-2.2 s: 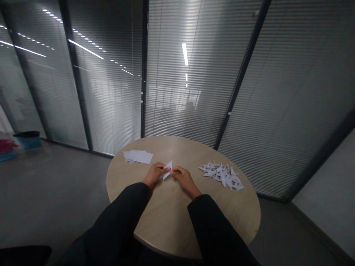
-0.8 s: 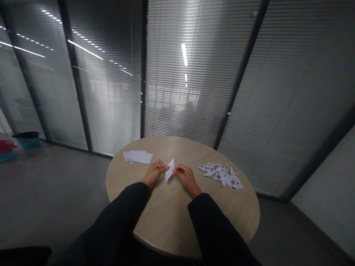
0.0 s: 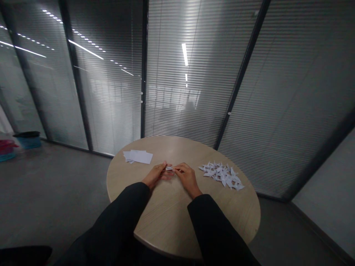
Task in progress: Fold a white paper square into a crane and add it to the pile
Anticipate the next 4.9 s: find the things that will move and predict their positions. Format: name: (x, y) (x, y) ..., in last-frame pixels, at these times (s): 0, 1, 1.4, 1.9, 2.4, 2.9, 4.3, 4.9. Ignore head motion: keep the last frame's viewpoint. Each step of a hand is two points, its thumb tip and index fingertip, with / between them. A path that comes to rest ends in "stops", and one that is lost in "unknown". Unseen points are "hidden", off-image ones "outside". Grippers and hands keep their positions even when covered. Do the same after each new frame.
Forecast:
left hand: (168, 162)/(172, 167) (172, 173)/(173, 167) (172, 172)/(172, 169) (170, 170)/(171, 166) (169, 165)/(170, 167) (171, 167)/(173, 166) (173, 172)/(170, 174) (176, 175)/(173, 179)
right hand: (174, 169)/(172, 169) (175, 168)/(175, 159) (174, 169)/(173, 163) (172, 172)/(168, 169) (173, 172)/(167, 170) (174, 168)/(173, 169) (174, 170)/(174, 173) (172, 170)/(172, 173)

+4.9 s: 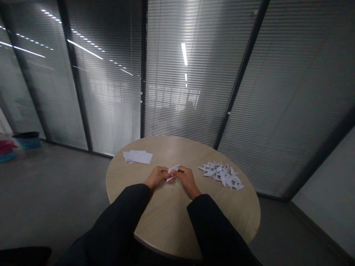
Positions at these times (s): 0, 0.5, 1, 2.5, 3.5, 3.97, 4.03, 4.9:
partly folded white paper crane: (172, 172) (173, 173) (173, 173) (170, 165) (168, 168) stops
left hand: (176, 175)/(173, 179) (177, 177)/(173, 180) (176, 176)/(172, 179) (164, 161)/(164, 157) (168, 165)/(167, 164) (170, 167)/(171, 167) stops
right hand: (171, 170)/(172, 173) (178, 165)/(177, 165) (177, 166)/(176, 168) (179, 165)/(179, 166) (172, 171)/(172, 165) (170, 174)/(169, 172) (170, 173)/(169, 172) (171, 171)/(170, 171)

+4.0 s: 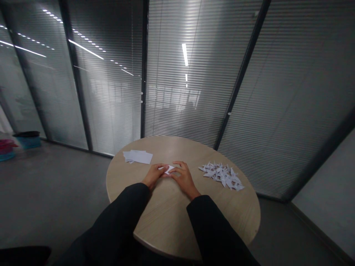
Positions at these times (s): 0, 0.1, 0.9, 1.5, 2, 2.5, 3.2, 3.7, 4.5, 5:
right hand: (170, 174)/(169, 173) (170, 174)/(169, 173) (171, 171)/(170, 171) (171, 172)/(170, 172) (170, 173)/(170, 172) (172, 171)/(172, 172) (174, 169)/(174, 171) (175, 169)/(175, 171) (172, 171)/(178, 162) (174, 171)/(178, 163)

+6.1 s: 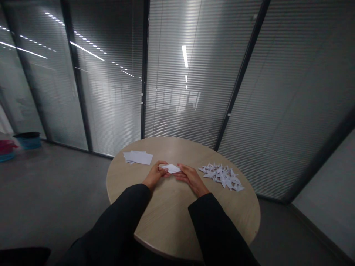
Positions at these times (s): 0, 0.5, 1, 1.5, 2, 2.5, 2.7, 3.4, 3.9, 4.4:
partly folded white paper crane: (171, 168) (171, 178) (173, 170) (170, 169) (170, 172) stops
left hand: (170, 170)/(167, 164) (172, 173)/(168, 166) (172, 170)/(172, 170) (169, 168)/(166, 166) (172, 170)/(171, 169) stops
right hand: (179, 167)/(177, 165) (173, 177)/(175, 174) (174, 173)/(176, 172) (172, 175)/(174, 165) (170, 176)/(170, 174) (170, 177)/(170, 174) (170, 176)/(170, 174) (171, 173)/(171, 173) (172, 172)/(172, 173) (172, 172)/(176, 171)

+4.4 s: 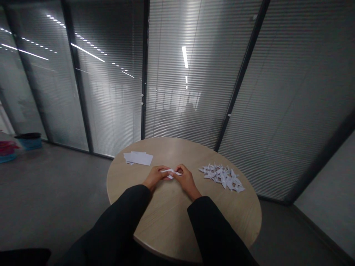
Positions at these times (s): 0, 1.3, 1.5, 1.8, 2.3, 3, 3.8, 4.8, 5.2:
left hand: (172, 173)/(171, 170) (173, 176)/(173, 170) (174, 177)/(173, 170) (174, 178)/(174, 170) (173, 179)/(173, 171) (173, 177)/(171, 170) (173, 174)/(171, 171) (171, 171)/(168, 161) (172, 172)/(168, 162)

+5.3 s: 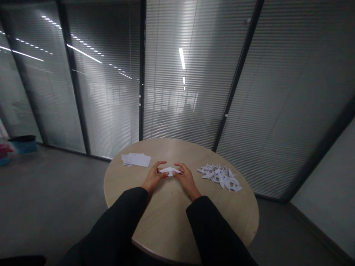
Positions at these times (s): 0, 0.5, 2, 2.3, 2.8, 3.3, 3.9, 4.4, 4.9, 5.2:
left hand: (170, 173)/(166, 163) (169, 172)/(165, 160) (170, 176)/(172, 171) (170, 172)/(170, 171) (170, 172)/(168, 171) (169, 171)/(167, 172) (170, 171)/(171, 171) stops
right hand: (172, 172)/(174, 165) (174, 171)/(176, 165) (173, 172)/(173, 167) (172, 171)/(171, 172) (172, 173)/(172, 172) (169, 176)/(168, 174) (170, 174)/(169, 175) (171, 173)/(171, 173) (172, 172)/(174, 172) (173, 172)/(175, 172)

